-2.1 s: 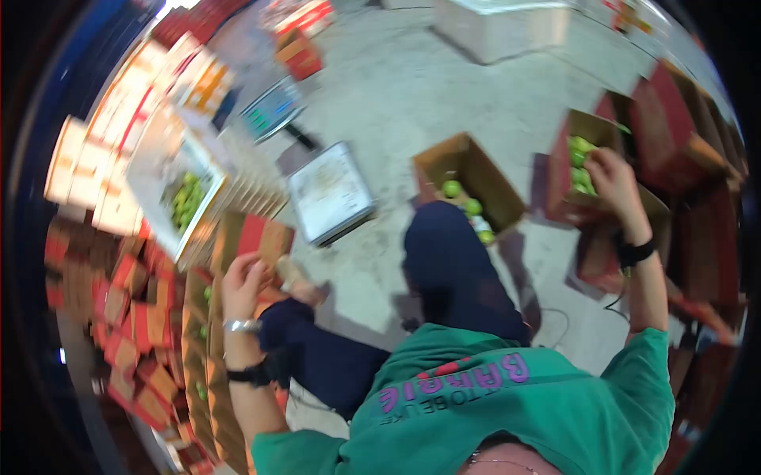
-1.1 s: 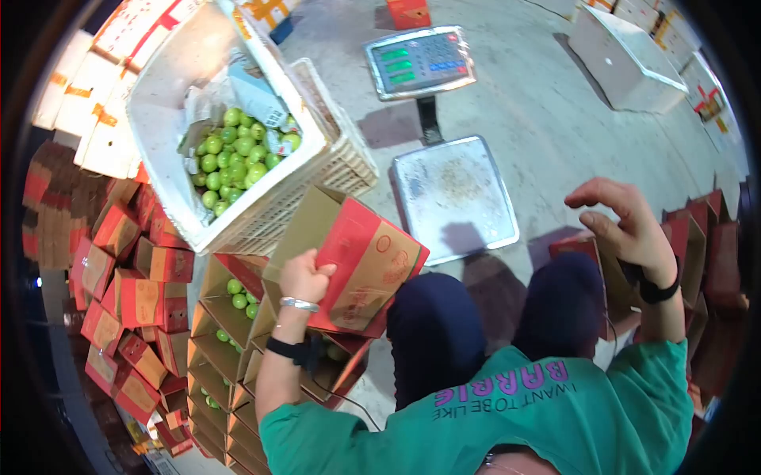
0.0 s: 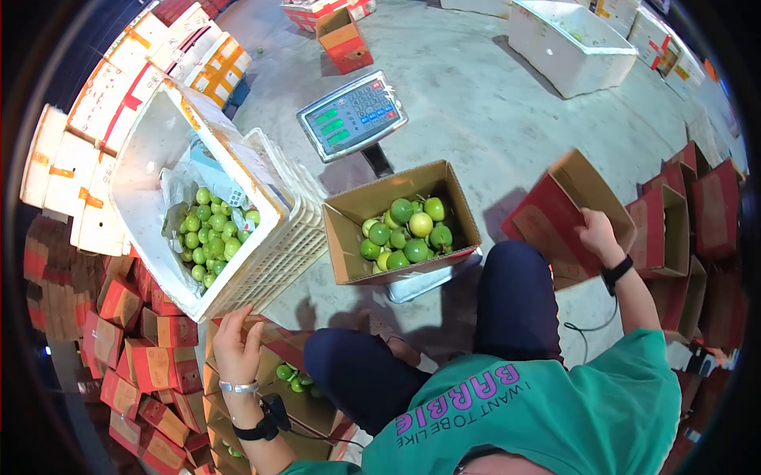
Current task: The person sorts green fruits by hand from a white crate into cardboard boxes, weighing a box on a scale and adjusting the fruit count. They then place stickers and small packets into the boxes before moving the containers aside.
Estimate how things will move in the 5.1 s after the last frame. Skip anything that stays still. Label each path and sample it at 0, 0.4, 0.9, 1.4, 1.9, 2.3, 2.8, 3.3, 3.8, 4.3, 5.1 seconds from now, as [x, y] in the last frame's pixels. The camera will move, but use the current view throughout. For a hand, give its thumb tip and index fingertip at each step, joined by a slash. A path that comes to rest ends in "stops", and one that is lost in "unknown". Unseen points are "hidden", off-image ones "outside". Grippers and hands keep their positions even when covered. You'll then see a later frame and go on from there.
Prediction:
red cardboard box with a few fruits: [568, 220] [515, 159] stops
yellow-green round fruit: [420, 223] [420, 223] [426, 212] [340, 280] [354, 309] [292, 73] hidden hidden hidden hidden hidden
handful of green fruits: hidden hidden hidden hidden hidden hidden hidden [208, 259] [233, 262] [343, 237] [343, 237]
left hand: [260, 326]/[251, 307] [338, 291]/[330, 272] [316, 348]/[305, 331] [334, 330]/[317, 297] [327, 309]/[309, 273] [239, 251]/[217, 239] [248, 239]/[228, 224] [221, 256]/[209, 244] [237, 278]/[220, 245] [291, 259]/[285, 236] [234, 326]/[226, 314]
right hand: [579, 227]/[580, 220] [522, 167]/[519, 160] [416, 239]/[401, 214] [357, 280]/[330, 236] [379, 326]/[333, 294] [309, 88]/[290, 79] [295, 78]/[285, 69] [243, 227]/[239, 217] [234, 164]/[237, 150] [442, 215]/[440, 202] [386, 265]/[386, 248]

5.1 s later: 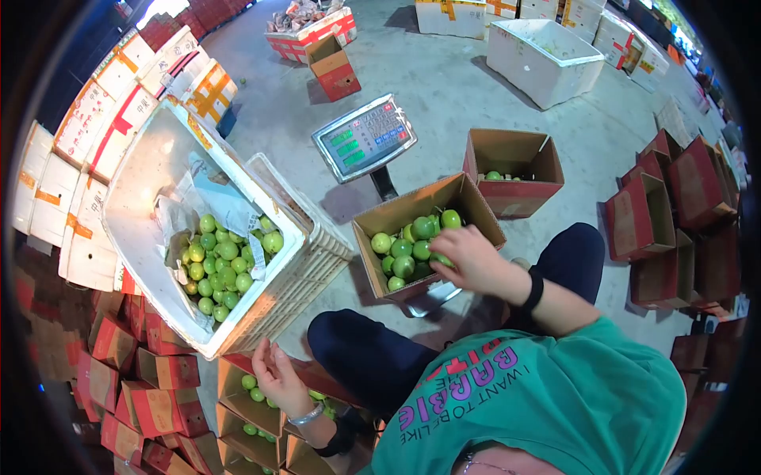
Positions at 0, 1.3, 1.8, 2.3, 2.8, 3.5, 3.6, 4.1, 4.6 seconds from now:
red cardboard box of green fruit: [426, 235] hidden hidden [718, 255] [715, 258] [711, 264] stops
red cardboard box of green fruit: hidden hidden hidden hidden [340, 408] [332, 336] [321, 300] [411, 235] [414, 251]

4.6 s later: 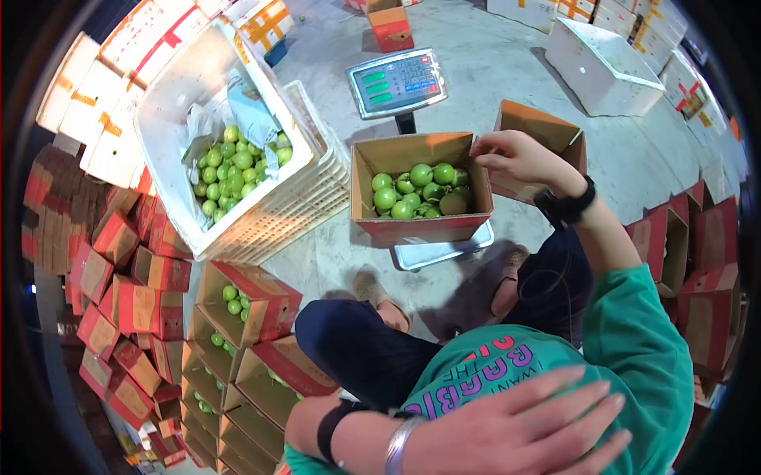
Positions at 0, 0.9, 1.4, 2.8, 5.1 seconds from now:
red cardboard box of green fruit: [420, 189] [420, 189] [420, 189] [420, 189] [632, 348]
left hand: [601, 440]/[620, 415] [233, 299]/[221, 287] [232, 230]/[223, 221] [288, 289]/[318, 278] [529, 395]/[532, 371]
right hand: [480, 162]/[477, 156] [302, 175]/[291, 166] [239, 188]/[230, 171] [306, 326]/[298, 305] [664, 404]/[662, 401]

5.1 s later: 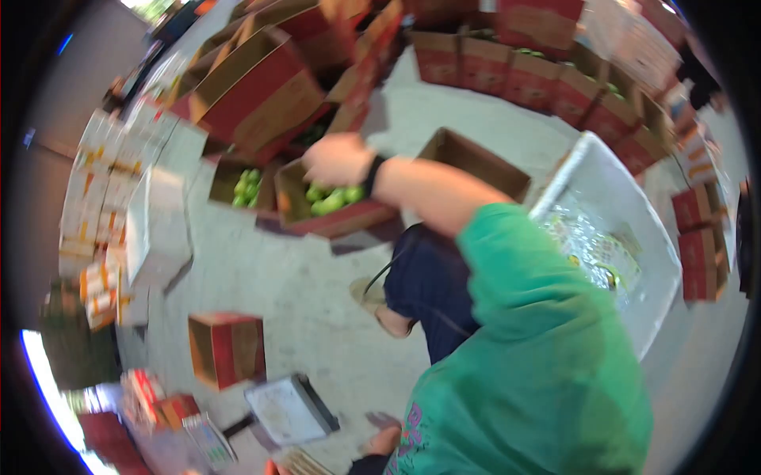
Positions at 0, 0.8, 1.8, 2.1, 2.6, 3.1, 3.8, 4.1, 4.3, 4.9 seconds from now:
red cardboard box of green fruit: outside outside outside outside outside outside outside outside outside [307, 459]
empty red cardboard box: [476, 172] [224, 197] [253, 336] stops
digital platform scale: [291, 411] [291, 411] [291, 411] [286, 417] [302, 433] [331, 434] stops
left hand: [287, 466]/[276, 461] outside outside outside outside outside outside outside outside outside
right hand: [322, 180]/[326, 178] [249, 307]/[233, 304] [285, 424]/[291, 418] [305, 402]/[313, 398] [334, 429]/[335, 424] [373, 445]/[376, 440] outside outside outside outside

